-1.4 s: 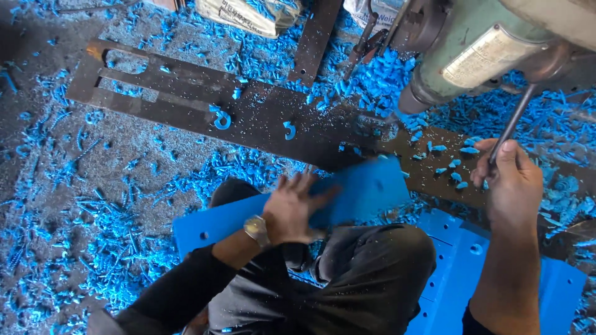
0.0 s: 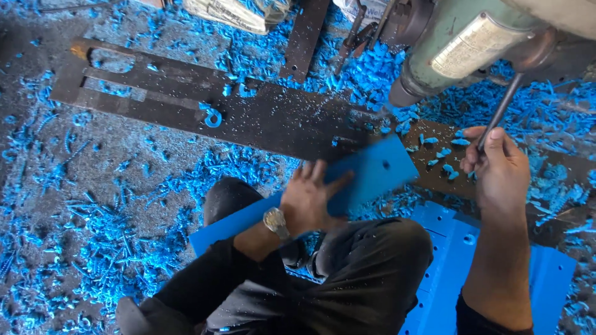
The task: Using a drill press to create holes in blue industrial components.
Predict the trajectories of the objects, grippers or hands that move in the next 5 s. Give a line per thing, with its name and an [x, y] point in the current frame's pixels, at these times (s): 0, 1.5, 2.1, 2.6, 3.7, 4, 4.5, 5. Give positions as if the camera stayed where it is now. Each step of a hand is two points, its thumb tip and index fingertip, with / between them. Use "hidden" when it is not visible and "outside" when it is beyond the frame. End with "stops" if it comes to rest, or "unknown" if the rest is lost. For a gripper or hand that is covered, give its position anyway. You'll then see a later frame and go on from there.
long blue plastic plate with two holes: [305, 199] [287, 194] [299, 182] [276, 189] [281, 217] [306, 232] [270, 180] [301, 188]
drill press metal feed handle: [502, 107] [500, 105] [526, 70] [526, 77] [508, 106] stops
left hand: [341, 228]/[352, 174] [327, 203]/[326, 147] [356, 181]/[348, 130] [331, 174]/[314, 125] [332, 207]/[324, 150] [367, 221]/[372, 160] [307, 156]/[279, 106] [352, 188]/[346, 129]
right hand: [497, 129]/[470, 135] [495, 125]/[468, 130] [491, 83]/[478, 85] [503, 66]/[487, 76] [499, 137]/[475, 151] [499, 135]/[474, 150] [500, 137]/[476, 151] [494, 134]/[472, 144]

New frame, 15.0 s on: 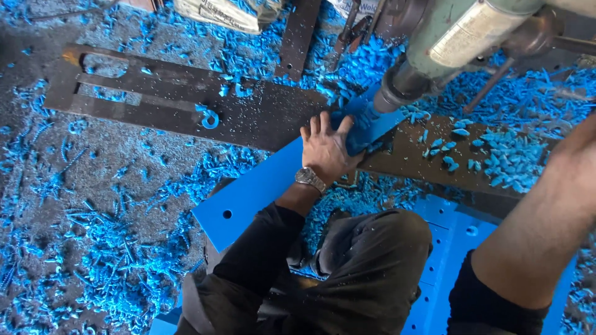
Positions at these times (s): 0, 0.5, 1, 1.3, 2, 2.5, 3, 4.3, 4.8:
drill press metal feed handle: hidden hidden [555, 52] [554, 54] [566, 57] [565, 59] [556, 57] [514, 83] [514, 109]

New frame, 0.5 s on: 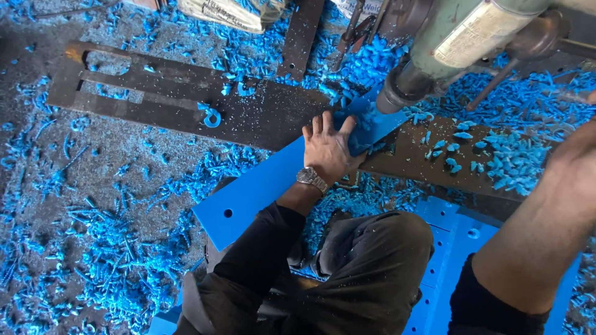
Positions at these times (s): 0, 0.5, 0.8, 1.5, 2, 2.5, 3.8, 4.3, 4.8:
long blue plastic plate with two holes: [298, 167] [300, 168] [301, 167] [301, 166] [300, 165] [300, 162] [303, 167] [302, 172] [283, 238]
drill press metal feed handle: hidden [560, 52] [559, 53] [572, 56] [571, 59] [562, 56] [518, 83] [518, 109] [469, 134]
left hand: [362, 157]/[352, 116] [364, 159]/[354, 117] [364, 158]/[353, 118] [364, 155]/[355, 116] [365, 158]/[355, 117] [363, 156]/[353, 117] [365, 159]/[354, 119] [365, 164]/[354, 124] [345, 241]/[341, 194]

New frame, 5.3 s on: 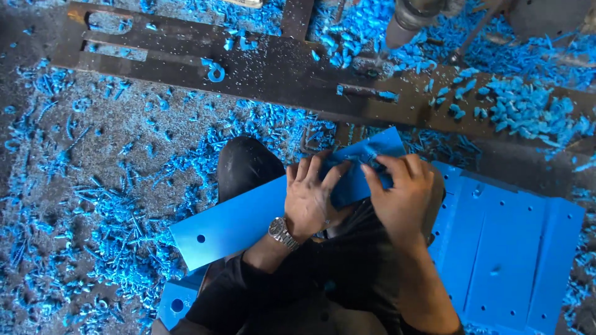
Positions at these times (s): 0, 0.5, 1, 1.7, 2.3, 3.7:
long blue plastic plate with two holes: [289, 200] [298, 229] [293, 232] [213, 204] [288, 67] [292, 151]
drill press metal feed handle: [481, 28] [481, 28] [481, 28] [481, 28] hidden outside
left hand: [346, 211]/[347, 162] [345, 252]/[357, 206] [335, 264]/[340, 224] [282, 206]/[278, 186] [306, 149]/[277, 24] [345, 144]/[338, 89]
right hand: [368, 167]/[380, 163] [418, 180]/[418, 180] [350, 241]/[353, 231] [282, 217]/[295, 184] [270, 193]/[272, 169] outside

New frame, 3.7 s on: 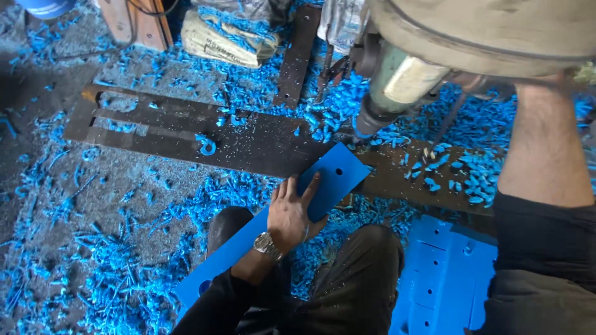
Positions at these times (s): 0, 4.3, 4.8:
long blue plastic plate with two holes: [275, 226] [298, 194] [290, 200]
drill press metal feed handle: [459, 104] [467, 123] [467, 123]
left hand: [325, 220]/[317, 170] [349, 182]/[335, 139] [352, 179]/[335, 139]

